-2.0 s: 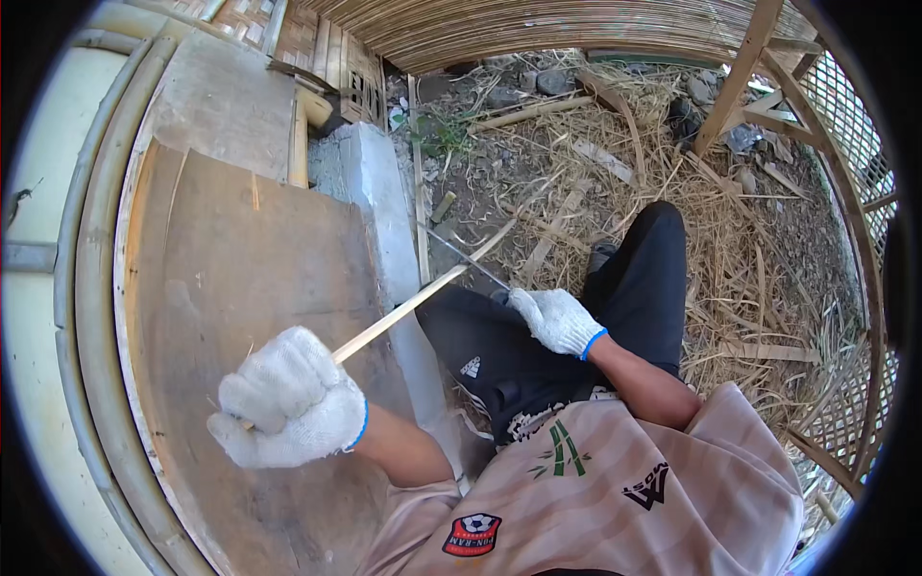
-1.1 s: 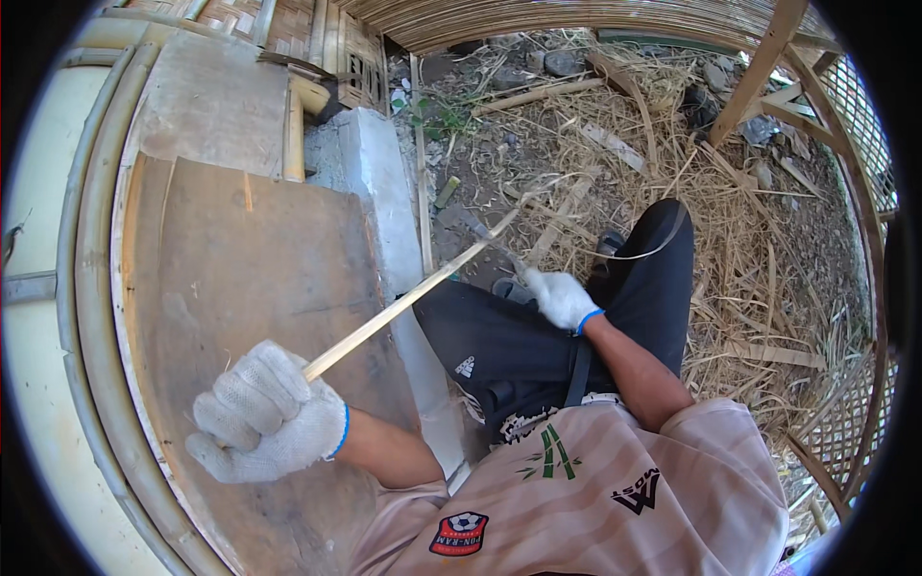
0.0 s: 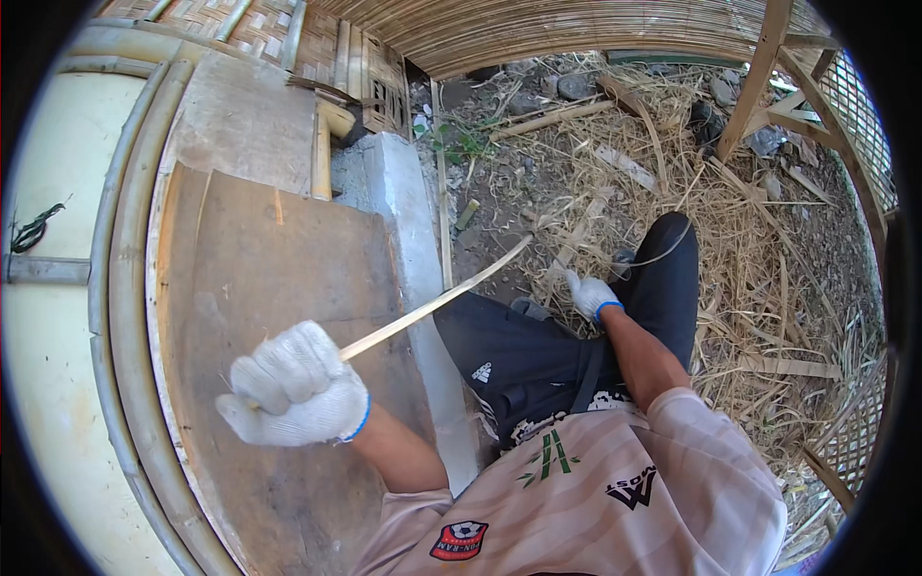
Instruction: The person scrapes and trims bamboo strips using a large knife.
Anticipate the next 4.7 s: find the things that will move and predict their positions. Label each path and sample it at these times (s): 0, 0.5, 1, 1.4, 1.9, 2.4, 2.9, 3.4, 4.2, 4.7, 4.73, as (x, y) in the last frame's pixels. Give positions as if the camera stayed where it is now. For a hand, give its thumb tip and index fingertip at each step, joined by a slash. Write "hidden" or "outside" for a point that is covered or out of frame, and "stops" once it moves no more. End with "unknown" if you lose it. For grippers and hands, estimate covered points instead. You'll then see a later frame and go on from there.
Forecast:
long thin bamboo strip: (422, 311) (358, 321) (398, 340) (400, 334) (402, 320) (404, 328) (413, 339) (419, 349) (422, 331) (418, 313) (416, 312)
large knife with black handle: (555, 261) (547, 247) (495, 299) (511, 276) (521, 259) (428, 289) (437, 295) (473, 281) (508, 252) (517, 241) (515, 241)
left hand: (213, 395)/(279, 407) (144, 401)/(191, 394) (227, 452)/(280, 441) (224, 446)/(275, 440) (215, 426)/(265, 420) (223, 450)/(275, 436) (236, 469)/(288, 452) (247, 476)/(305, 463) (228, 459)/(284, 455) (210, 424)/(262, 435) (208, 422)/(261, 435)
right hand: (568, 271)/(579, 292) (565, 286)/(571, 286) (527, 330)/(531, 322) (539, 311)/(547, 312) (538, 296)/(548, 295) (484, 324)/(473, 297) (493, 328)/(479, 302) (513, 313)/(505, 294) (534, 286)/(526, 270) (539, 269)/(536, 256) (538, 270)/(535, 256)

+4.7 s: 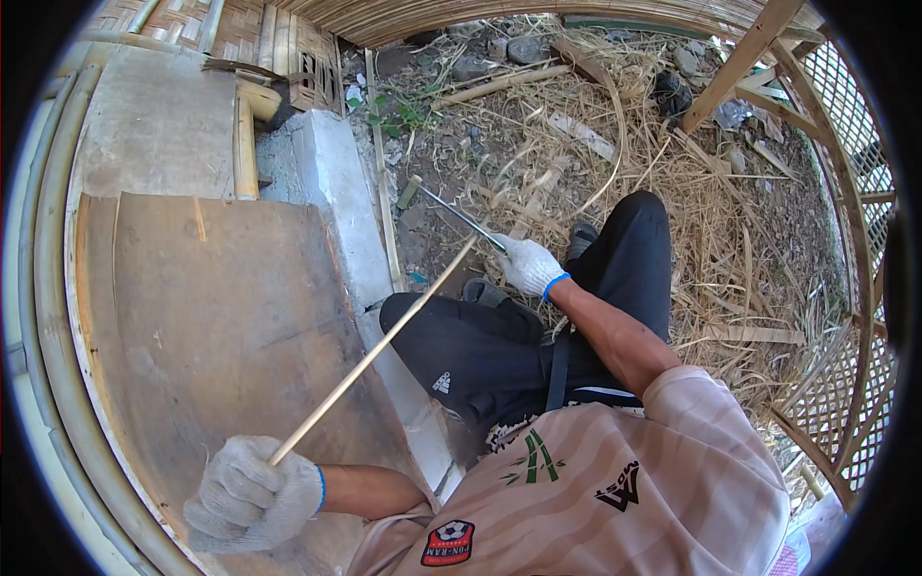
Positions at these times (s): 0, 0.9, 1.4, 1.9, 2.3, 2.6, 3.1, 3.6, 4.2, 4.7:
long thin bamboo strip: (379, 348) (372, 324) (364, 321) (365, 324) (372, 330) (375, 328) (376, 326) (381, 331) (388, 337) (348, 318)
large knife with black handle: (473, 225) (498, 220) (469, 228) (460, 249) (472, 237) (473, 238) (464, 241) (450, 266) (485, 231) (492, 220)
left hand: (189, 533)/(243, 526) (151, 500)/(208, 495) (150, 482)/(200, 490) (157, 484)/(210, 498) (163, 500)/(221, 511) (162, 504)/(218, 515) (171, 513)/(223, 513) unknown
right hand: (500, 256)/(495, 240) (518, 244)/(513, 232) (500, 253)/(496, 246) (494, 270)/(498, 265) (512, 259)/(516, 254) (502, 260)/(509, 257) (496, 266)/(502, 266) (492, 276)/(496, 269) (509, 252)/(515, 252) (513, 253)/(520, 254)

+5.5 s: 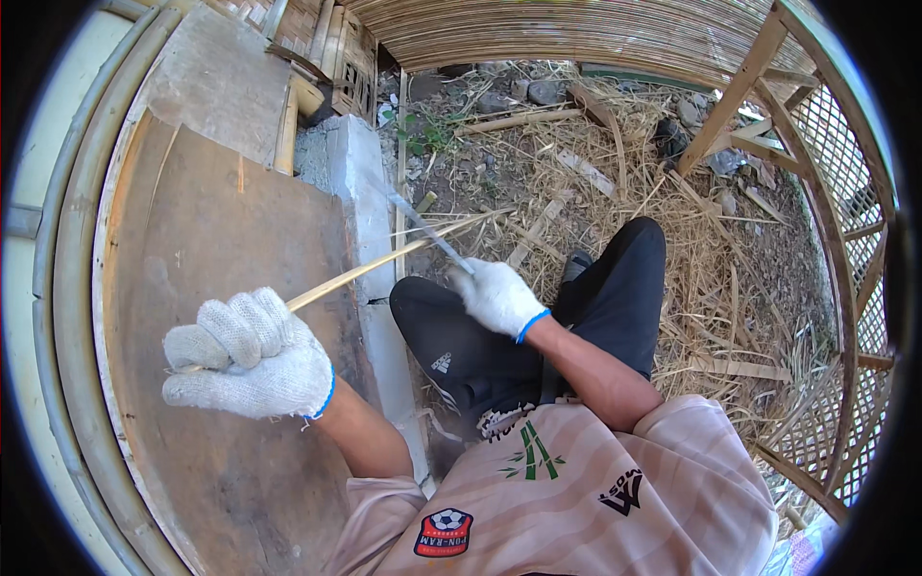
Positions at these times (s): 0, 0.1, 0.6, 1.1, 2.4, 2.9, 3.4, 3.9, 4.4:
long thin bamboo strip: (369, 266) (368, 274) (364, 279) (396, 296) (330, 188) (284, 195) (230, 235) (271, 181) (292, 144)
large knife with black handle: (432, 235) (452, 243) (452, 252) (494, 250) (567, 247) (545, 250) (533, 232) (504, 202) (387, 151)
left hand: (164, 393)/(223, 362) (171, 402)/(226, 371) (165, 415)/(217, 387) (164, 388)/(223, 373) (258, 166)/(266, 165) (190, 171)/(199, 163) (97, 247)/(108, 212) (232, 172)/(268, 167) (266, 152)/(313, 141)
right hand: (455, 274)/(463, 278) (470, 279)/(479, 284) (473, 283)/(482, 292) (501, 280)/(506, 288) (556, 259)/(552, 262) (539, 269)/(536, 272) (535, 268)/(534, 279) (512, 287)/(520, 284) (403, 210)/(412, 210)

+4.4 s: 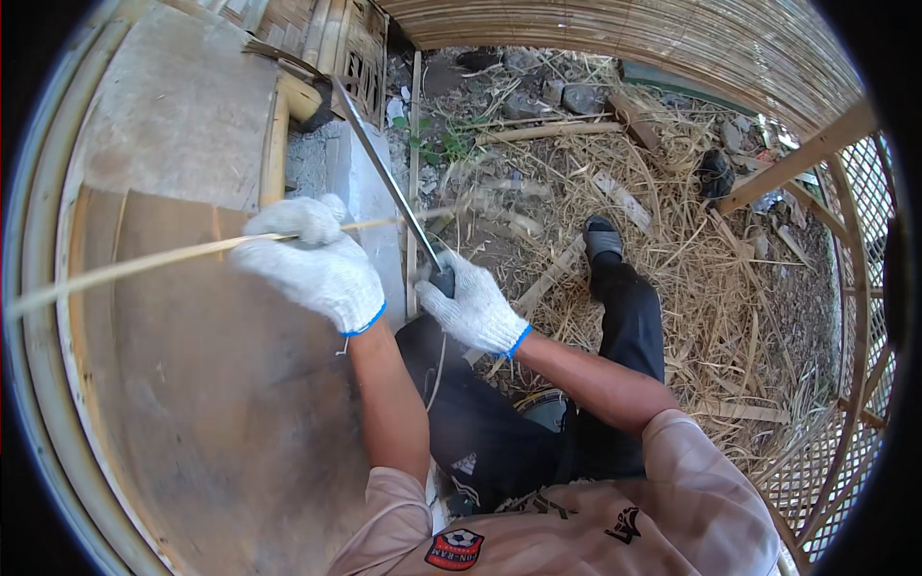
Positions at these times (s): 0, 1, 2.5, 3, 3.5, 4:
long thin bamboo strip: (267, 238) (346, 199) (321, 211) (328, 198) (332, 191) (335, 186)
large knife with black handle: (401, 202) (379, 217) (404, 219) (376, 219) (432, 204) (438, 197)
left hand: (229, 263)/(297, 224) (331, 209)/(331, 201) (309, 222)/(323, 197) (362, 187)/(346, 189) (339, 184)/(354, 187) (344, 175)/(355, 181)
right hand: (423, 287)/(433, 279) (455, 258)/(463, 249) (468, 261)/(475, 256) (463, 257)/(463, 248) (489, 245)/(494, 240) (486, 240)/(496, 242)

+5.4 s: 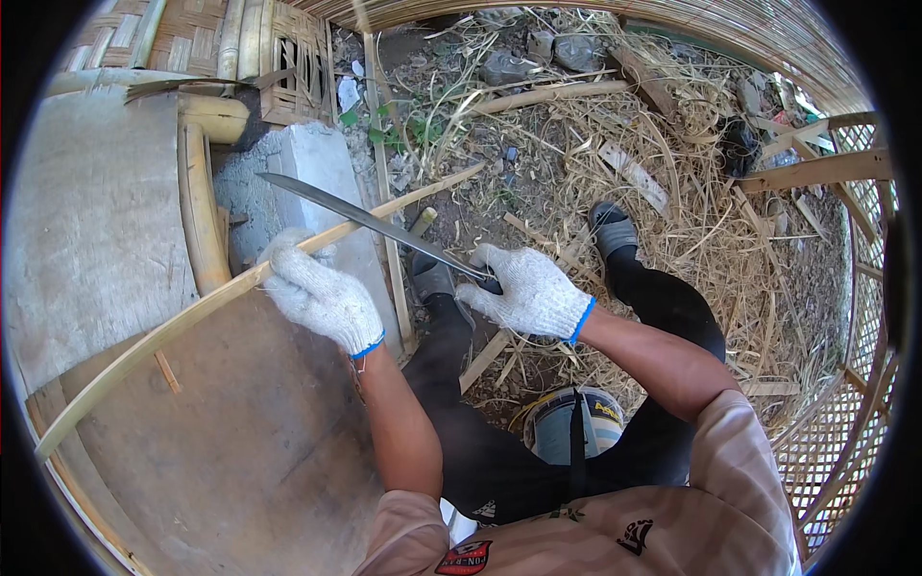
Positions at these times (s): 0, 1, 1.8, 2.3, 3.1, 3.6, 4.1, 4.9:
long thin bamboo strip: (271, 266) (224, 525) hidden hidden (797, 398) hidden hidden hidden
large knife with black handle: (392, 232) (558, 350) (744, 442) (754, 440) (688, 372) (714, 352) (736, 287) (747, 304)
left hand: (276, 250)/(301, 238) (210, 536)/(287, 512) unknown
right hand: (466, 292)/(489, 270) (589, 415)/(599, 384) (704, 492)/(712, 469) (715, 491)/(712, 475) (677, 400)/(673, 403) (698, 389)/(691, 388) (719, 325)/(708, 324) (714, 355)/(709, 356)

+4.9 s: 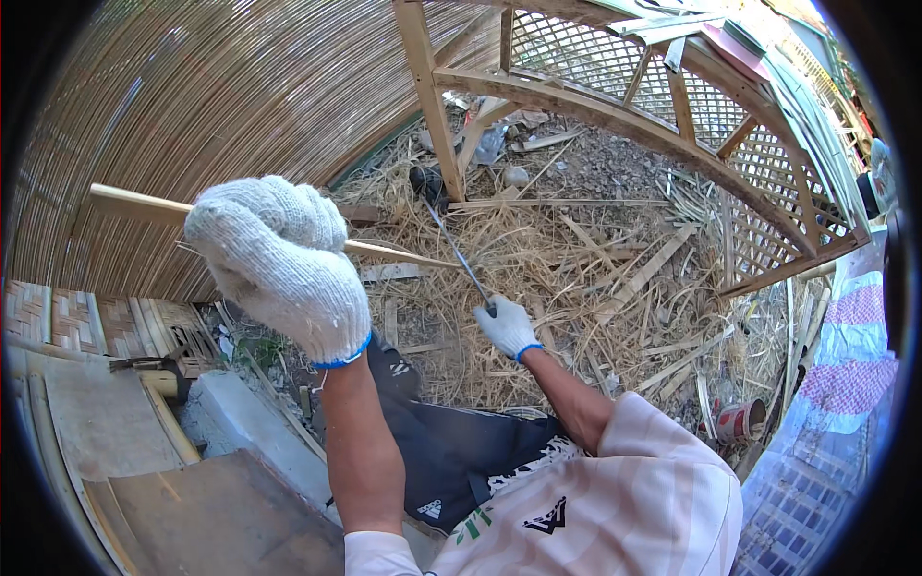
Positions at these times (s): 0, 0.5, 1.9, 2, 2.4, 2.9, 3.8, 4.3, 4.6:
long thin bamboo strip: (295, 235) (308, 237) (417, 221) (423, 228) (414, 226) (401, 209) (325, 275) (303, 285) (314, 287)
large knife with black handle: (462, 261) (485, 288) (493, 288) (501, 296) (459, 272) (498, 288) (504, 302) (478, 295) (501, 292)
left hand: (199, 205)/(273, 235) (211, 209)/(277, 225) (280, 130)/(332, 184) (286, 141)/(337, 189) (248, 145)/(314, 185) (271, 104)/(295, 99) (202, 229)/(270, 256) (180, 261)/(246, 283) (190, 253)/(253, 284)
right hand: (476, 310)/(489, 313) (495, 323)/(504, 325) (510, 329)/(517, 333) (512, 329)/(519, 330) (475, 329)/(481, 324) (515, 319)/(518, 321) (515, 329)/(525, 329) (495, 334)/(506, 336) (505, 326)/(516, 327)

